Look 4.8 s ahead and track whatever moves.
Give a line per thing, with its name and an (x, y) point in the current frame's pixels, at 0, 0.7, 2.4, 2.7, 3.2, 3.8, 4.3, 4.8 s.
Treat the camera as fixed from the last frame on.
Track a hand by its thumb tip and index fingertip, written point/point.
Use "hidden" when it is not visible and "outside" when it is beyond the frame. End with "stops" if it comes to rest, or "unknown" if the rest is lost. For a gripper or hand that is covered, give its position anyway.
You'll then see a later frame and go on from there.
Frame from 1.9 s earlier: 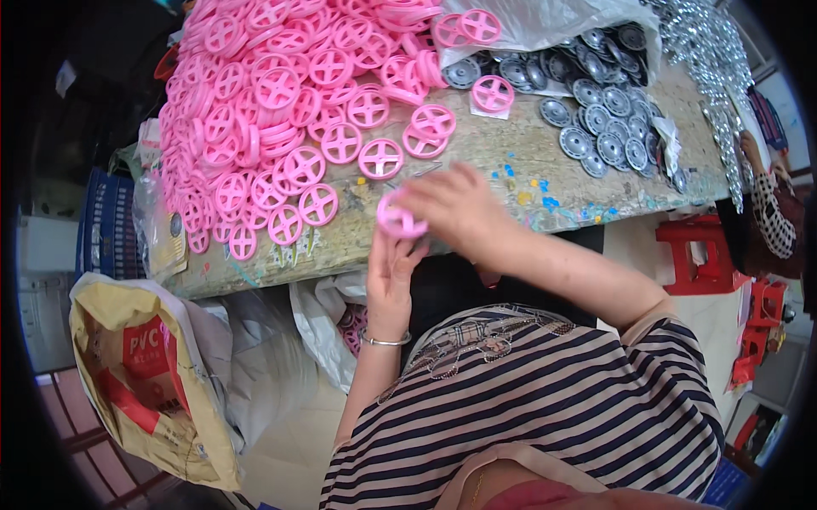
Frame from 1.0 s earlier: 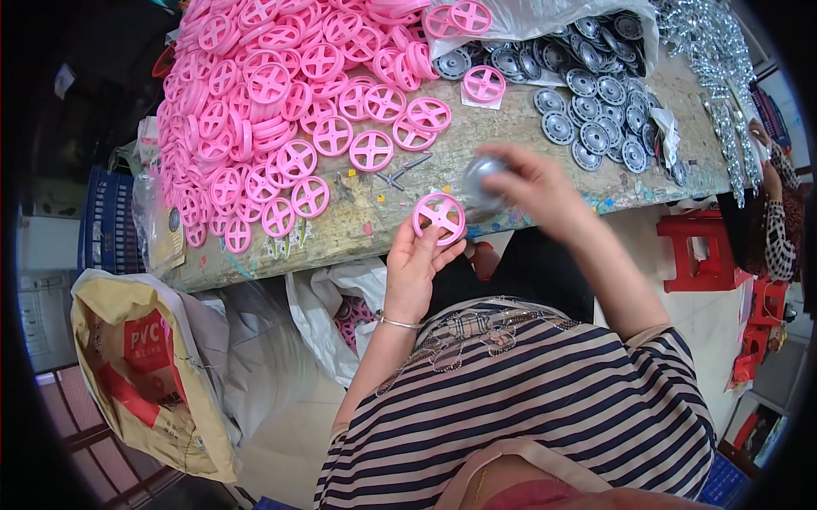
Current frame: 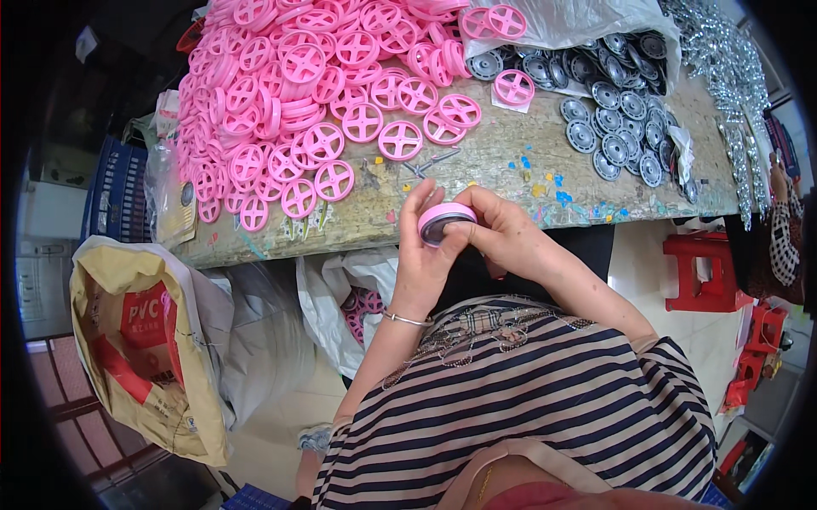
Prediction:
pink plastic wheel: (447, 223) (343, 289) hidden hidden hidden hidden hidden hidden
gray hubcap: (446, 229) (351, 290) hidden hidden hidden hidden hidden hidden
pink plastic wheel: (460, 111) (460, 111) (448, 211) (449, 218) (449, 216) (408, 245) hidden hidden
gray hubcap: hidden hidden (454, 210) (450, 223) (449, 225) (412, 249) hidden hidden
pink plastic wheel: (444, 127) (444, 127) (444, 127) (444, 127) (444, 127) (444, 127) (445, 127) (449, 217)
left hand: (455, 225)/(438, 185) (344, 285)/(335, 269) (441, 221)/(439, 194) (438, 226)/(437, 200) (439, 229)/(431, 196) (388, 246)/(394, 230) (347, 281)/(345, 266) (428, 223)/(441, 212)
right hand: (452, 226)/(448, 215) (453, 137)/(462, 98) (461, 210)/(448, 176) (456, 222)/(446, 201) (452, 218)/(447, 210) (443, 209)/(438, 193) (438, 155)/(442, 107) (539, 94)/(553, 74)

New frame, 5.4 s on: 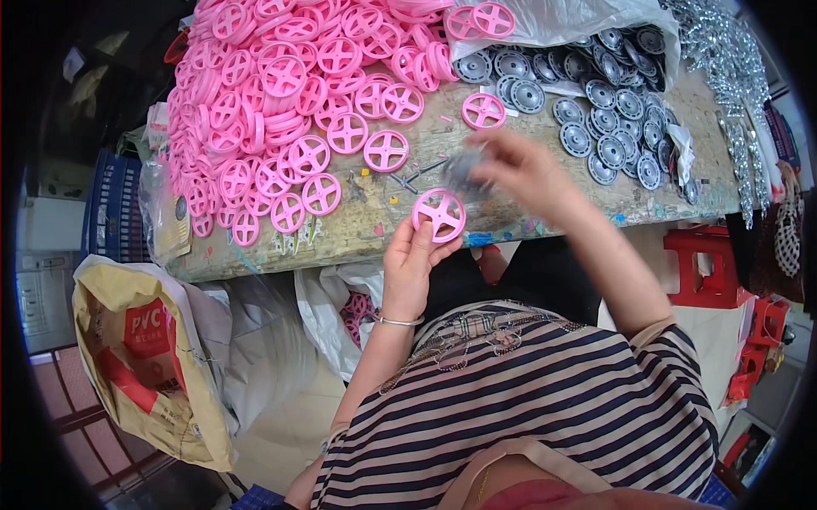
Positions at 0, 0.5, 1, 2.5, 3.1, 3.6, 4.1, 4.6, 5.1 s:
gray hubcap: (467, 173) (442, 236) (441, 233) hidden hidden hidden hidden hidden hidden
pink plastic wheel: (386, 150) (386, 150) (386, 150) (419, 221) (430, 220) (438, 223) (353, 283) hidden hidden
gray hubcap: (527, 96) (527, 96) (527, 96) (527, 96) (520, 100) (436, 228) (353, 285) hidden hidden
pink plastic wheel: hidden hidden hidden hidden hidden hidden hidden (418, 94) (435, 230)
gray hubcap: (508, 91) (508, 91) (508, 91) (508, 91) (508, 91) (508, 91) (508, 91) (508, 91) (519, 103)
left hand: (423, 223)/(433, 208) (431, 238)/(434, 215) (433, 242)/(414, 202) (400, 218)/(410, 199) (421, 227)/(426, 206) (432, 235)/(427, 204) (341, 286)/(341, 267) (356, 279)/(350, 260) (432, 232)/(434, 223)
right hand: (479, 170)/(473, 147) (449, 232)/(446, 219) (444, 229)/(437, 215) (445, 218)/(442, 202) (512, 108)/(515, 89) (443, 227)/(438, 197) (420, 178)/(425, 170) (412, 106)/(423, 95) (517, 116)/(523, 102)

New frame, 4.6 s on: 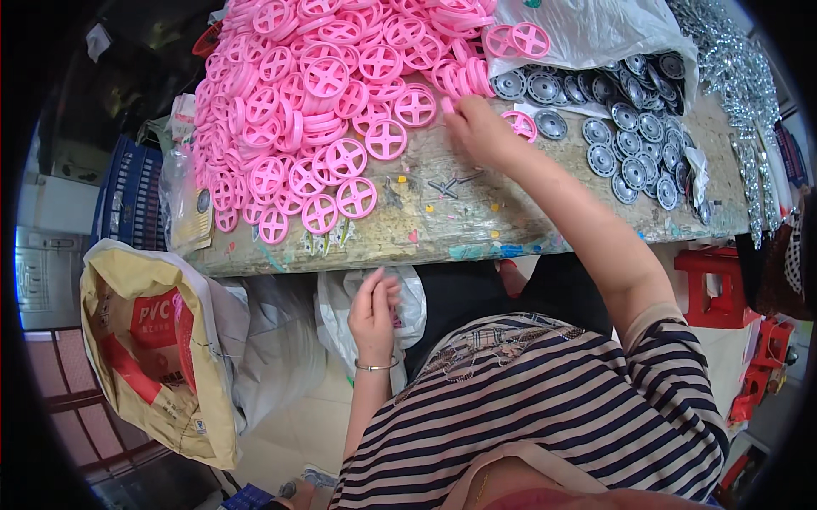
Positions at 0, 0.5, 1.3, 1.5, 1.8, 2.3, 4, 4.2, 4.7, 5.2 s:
pink plastic wheel: (448, 110) (462, 242) (465, 236) (468, 240) (459, 238) (469, 256) hidden hidden hidden hidden
gray hubcap: (550, 124) (544, 123) (476, 240) (474, 245) (464, 246) (474, 270) hidden hidden hidden hidden
pink plastic wheel: (415, 106) (415, 106) (415, 106) (415, 106) (415, 106) (415, 106) (463, 235) (471, 223) (464, 242) (379, 281)
gray hubcap: (543, 87) (543, 87) (543, 87) (543, 87) (543, 87) (543, 87) (543, 88) (480, 207) (464, 246) (379, 280)
left hand: (381, 287)/(376, 268) (460, 244)/(461, 235) (463, 250)/(461, 224) (464, 254)/(462, 228) (455, 251)/(456, 230) (455, 256)/(445, 227) (447, 245)/(451, 229) (457, 233)/(454, 210) (451, 247)/(451, 224) (364, 284)/(359, 265)
right hand: (442, 121)/(453, 111) (540, 135)/(546, 121) (479, 234)/(471, 205) (472, 240)/(468, 221) (467, 245)/(465, 224) (468, 239)/(458, 238) (539, 92)/(544, 81) (483, 213)/(471, 185) (465, 240)/(462, 230) (491, 179)/(493, 154)

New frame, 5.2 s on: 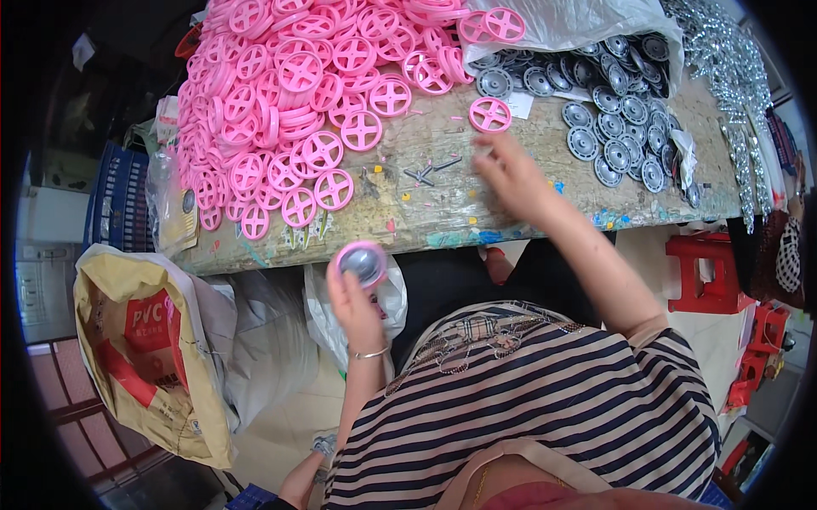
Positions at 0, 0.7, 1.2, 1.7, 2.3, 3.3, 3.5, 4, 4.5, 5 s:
pink plastic wheel: (490, 115) (466, 229) (444, 222) (449, 224) (417, 252) (382, 264) (391, 260) (395, 275) hidden hidden
gray hubcap: (582, 143) (582, 143) (566, 128) (452, 227) (415, 254) (382, 270) (385, 270) (393, 281) hidden hidden
pink plastic wheel: (333, 189) (333, 189) (333, 189) (333, 189) (333, 189) (333, 189) (333, 189) (333, 189) (351, 187) (426, 247)
left hand: (348, 271)/(343, 252) (447, 229)/(447, 206) (434, 228)/(434, 214) (442, 236)/(436, 207) (401, 253)/(407, 234) (358, 273)/(343, 253) (397, 267)/(338, 232) (381, 271)/(378, 247) (351, 302)/(333, 284) (423, 239)/(427, 228)
right hand: (475, 163)/(477, 138) (487, 220)/(476, 211) (564, 133)/(565, 122) (459, 222)/(454, 198) (421, 243)/(427, 238) (374, 275)/(376, 261) (391, 268)/(387, 259) (393, 261)/(386, 254) (355, 202)/(354, 186) (520, 119)/(517, 111)

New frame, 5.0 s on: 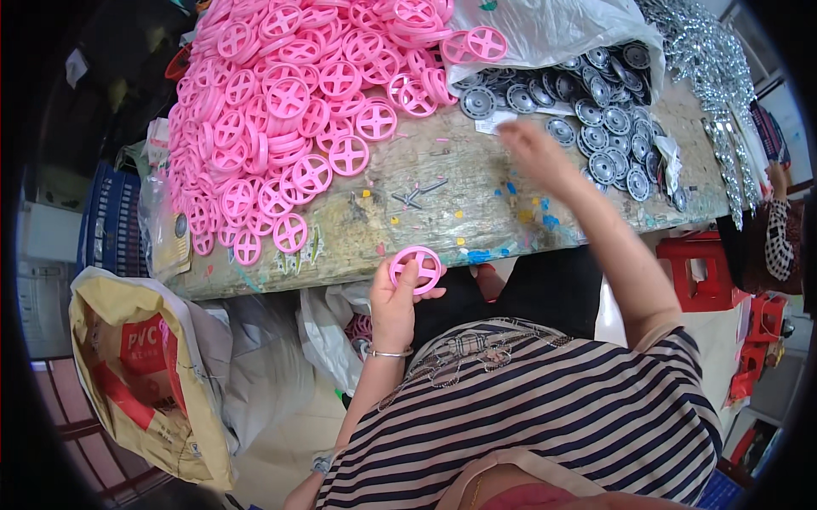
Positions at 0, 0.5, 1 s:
right hand: (503, 139)/(500, 131) (550, 99)/(547, 92) (494, 187)/(487, 151)

